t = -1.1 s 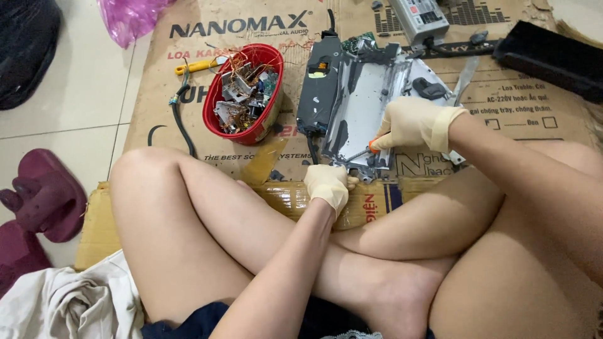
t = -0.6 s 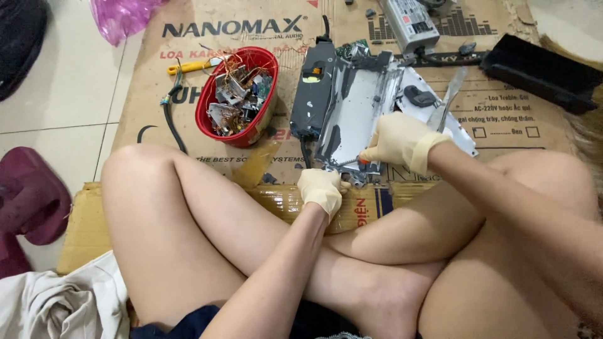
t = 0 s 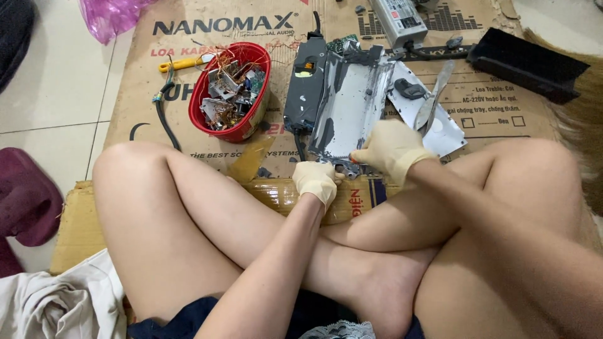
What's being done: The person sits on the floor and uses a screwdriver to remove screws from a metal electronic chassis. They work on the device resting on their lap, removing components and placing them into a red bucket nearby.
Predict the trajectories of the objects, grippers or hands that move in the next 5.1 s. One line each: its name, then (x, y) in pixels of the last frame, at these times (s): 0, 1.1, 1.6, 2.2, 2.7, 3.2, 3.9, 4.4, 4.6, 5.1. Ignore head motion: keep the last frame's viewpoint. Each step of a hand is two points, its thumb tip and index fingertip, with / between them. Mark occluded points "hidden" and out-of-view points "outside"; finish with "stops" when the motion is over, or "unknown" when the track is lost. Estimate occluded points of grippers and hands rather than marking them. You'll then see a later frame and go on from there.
orange and blue screwdriver: (359, 158) (362, 154) (367, 160) (359, 165) (358, 162) (372, 145) (396, 127) (403, 131) stops
right hand: (351, 156)/(370, 153) (362, 156)/(367, 157) (368, 160)/(375, 165) (355, 168)/(369, 168) (362, 160)/(366, 160) (372, 138)/(379, 157) (398, 128)/(399, 124) (345, 146)/(338, 141) (331, 155)/(341, 155) (330, 150)/(335, 151)

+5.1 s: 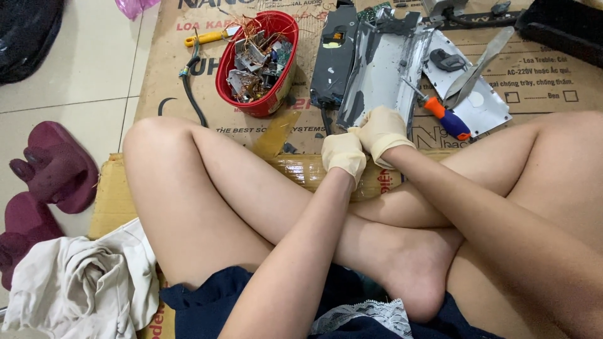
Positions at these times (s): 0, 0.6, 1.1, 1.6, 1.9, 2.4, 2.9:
left hand: (352, 153)/(346, 154) (347, 153)/(344, 154) (347, 153)/(345, 156) (364, 162)/(351, 157) (340, 135)/(357, 139) (338, 132)/(358, 140) (343, 133)/(360, 142)
right hand: (356, 131)/(361, 132) (356, 133)/(359, 135) (357, 134)/(361, 137) (374, 90)/(377, 101) (357, 115)/(366, 79) (352, 133)/(351, 129) (400, 117)/(412, 106)

